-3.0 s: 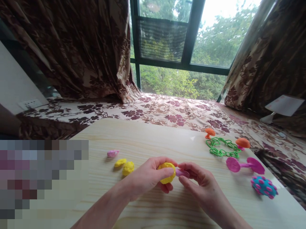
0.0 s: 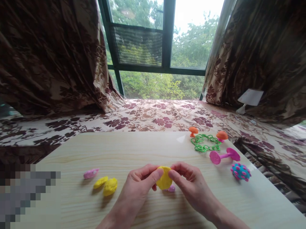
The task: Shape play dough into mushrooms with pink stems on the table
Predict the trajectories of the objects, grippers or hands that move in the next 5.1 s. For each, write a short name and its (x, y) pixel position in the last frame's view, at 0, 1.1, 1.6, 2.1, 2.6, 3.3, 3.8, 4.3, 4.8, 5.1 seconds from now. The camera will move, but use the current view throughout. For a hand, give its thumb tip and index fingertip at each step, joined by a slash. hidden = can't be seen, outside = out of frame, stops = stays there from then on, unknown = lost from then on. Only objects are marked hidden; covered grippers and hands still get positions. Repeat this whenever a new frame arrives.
flat yellow play dough disc: (164, 178) (166, 174) (162, 173) (160, 173) (159, 172) (161, 174) (160, 172) (163, 169) (168, 178) (170, 180)
left hand: (163, 172)/(169, 172) (163, 169)/(167, 169) (164, 168)/(168, 169) (160, 168)/(167, 169) (160, 166)/(165, 167) (165, 171)/(165, 175) (161, 171)/(165, 172) (161, 166)/(165, 162) (167, 174)/(171, 168) (169, 175)/(171, 171)
right hand: (171, 172)/(169, 178) (174, 167)/(171, 174) (167, 178)/(164, 191) (167, 177)/(164, 191) (168, 178)/(165, 191) (166, 187)/(171, 189) (164, 188)/(166, 192) (169, 176)/(166, 183) (174, 170)/(171, 172) (173, 170)/(171, 173)

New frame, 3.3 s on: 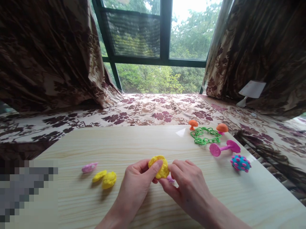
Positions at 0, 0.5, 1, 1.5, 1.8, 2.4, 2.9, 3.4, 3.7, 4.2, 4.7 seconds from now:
flat yellow play dough disc: (160, 167) (158, 165) (162, 162) (167, 171) (169, 173) (167, 176) (169, 170) (172, 178) (168, 169) (173, 177) (170, 174)
left hand: (163, 164)/(164, 168) (160, 164)/(164, 165) (160, 159)/(163, 155) (165, 167)/(170, 161) (167, 168)/(170, 164) (162, 165)/(165, 164) (167, 168)/(170, 164) (168, 173)/(170, 181) (165, 168)/(167, 164) (170, 173)/(170, 171) (167, 170)/(168, 166)
right hand: (164, 179)/(170, 181) (163, 180)/(165, 184) (168, 169)/(165, 176) (172, 162)/(170, 165) (172, 163)/(169, 166) (170, 163)/(168, 169) (173, 160)/(169, 163) (171, 165)/(170, 171) (173, 161)/(169, 162) (175, 161)/(173, 168) (172, 165)/(171, 168)

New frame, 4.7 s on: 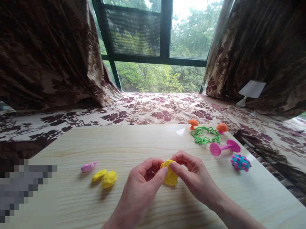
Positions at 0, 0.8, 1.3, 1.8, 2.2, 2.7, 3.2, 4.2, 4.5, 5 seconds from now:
flat yellow play dough disc: (170, 174) (165, 175) (164, 175) (165, 175) (164, 179) (166, 169) (166, 171) (165, 163) (163, 167) (158, 169)
left hand: (168, 169)/(169, 165) (165, 167)/(168, 162) (164, 167)/(168, 161) (165, 163)/(169, 159) (164, 167)/(169, 167) (165, 165)/(169, 163) (162, 162)/(167, 158) (164, 161)/(168, 160) (166, 162)/(170, 159) (165, 164)/(168, 165)
right hand: (173, 164)/(172, 168) (172, 167)/(171, 172) (169, 169)/(168, 167) (170, 167)/(167, 169) (169, 169)/(169, 177) (173, 161)/(171, 167) (173, 161)/(170, 168) (173, 161)/(170, 175) (171, 167)/(171, 178) (171, 168)/(169, 174)

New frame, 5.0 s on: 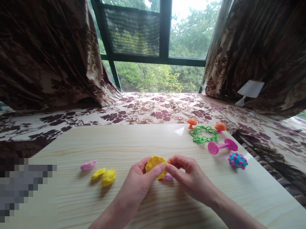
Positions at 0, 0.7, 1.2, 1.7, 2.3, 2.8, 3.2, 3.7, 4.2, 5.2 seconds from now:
flat yellow play dough disc: (156, 167) (151, 165) (150, 165) (156, 155) (156, 156) (158, 156) (159, 151) (156, 152) (165, 162) (168, 163)
pink play dough stem: (168, 177) (167, 168) (167, 170) (168, 161) (165, 163) (167, 163) (166, 159) (161, 173) (157, 187) hidden
left hand: (163, 162)/(166, 163) (160, 161)/(160, 165) (164, 165)/(162, 163) (160, 164)/(164, 154) (162, 165)/(168, 158) (163, 165)/(170, 158) (164, 164)/(171, 155) (158, 161)/(166, 160) (166, 173)/(166, 185) (162, 168)/(165, 181)
right hand: (169, 166)/(167, 172) (167, 170)/(165, 170) (166, 173)/(163, 165) (168, 162)/(164, 166) (168, 161)/(163, 167) (169, 160)/(162, 166) (167, 159)/(165, 161) (163, 168)/(161, 166) (172, 157)/(166, 167) (167, 164)/(165, 172)

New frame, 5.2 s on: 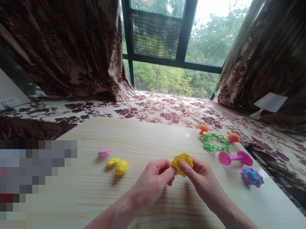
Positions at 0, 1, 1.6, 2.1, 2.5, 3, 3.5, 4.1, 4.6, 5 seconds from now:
flat yellow play dough disc: (182, 163) (184, 161) (183, 161) (184, 161) (188, 156) (189, 156) (187, 157) (185, 173) (185, 181) (184, 175)
pink play dough stem: hidden (170, 168) (170, 165) (168, 166) (173, 161) (174, 161) (172, 163) (164, 171) (165, 174) (166, 172)
left hand: (176, 167)/(177, 180) (177, 171)/(179, 166) (175, 168)/(178, 164) (175, 164)/(180, 170) (168, 156)/(177, 166) (171, 157)/(176, 170) (170, 158)/(176, 169) (178, 168)/(183, 175) (177, 172)/(178, 181) (179, 171)/(180, 177)
right hand: (181, 163)/(178, 171) (184, 160)/(180, 163) (183, 160)/(179, 162) (184, 160)/(180, 163) (188, 156)/(183, 157) (190, 155)/(184, 157) (188, 157)/(182, 159) (182, 167)/(178, 166) (182, 169)/(182, 175) (184, 165)/(183, 170)

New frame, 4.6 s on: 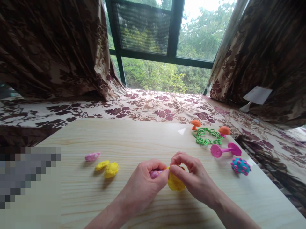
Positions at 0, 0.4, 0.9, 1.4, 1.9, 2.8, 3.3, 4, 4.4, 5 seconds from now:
flat yellow play dough disc: (176, 179) (175, 173) (175, 174) (176, 177) (172, 166) (160, 156) (164, 161) (166, 154) (168, 154) (163, 156)
pink play dough stem: (156, 174) (157, 171) (160, 173) (161, 177) (162, 181) (177, 163) (177, 168) (182, 161) (184, 159) (178, 164)
left hand: (168, 170)/(170, 179) (169, 169)/(171, 175) (171, 172)/(175, 178) (174, 170)/(177, 185) (170, 164)/(175, 164) (161, 158)/(167, 160) (163, 160)/(168, 169) (153, 149)/(159, 149) (153, 151)/(157, 148) (159, 153)/(164, 153)
right hand: (173, 167)/(173, 173) (175, 163)/(174, 167) (175, 159)/(173, 165) (174, 162)/(175, 168) (176, 157)/(174, 161) (170, 168)/(170, 158) (170, 170)/(169, 172) (174, 162)/(173, 160) (176, 159)/(175, 160) (174, 167)/(171, 156)

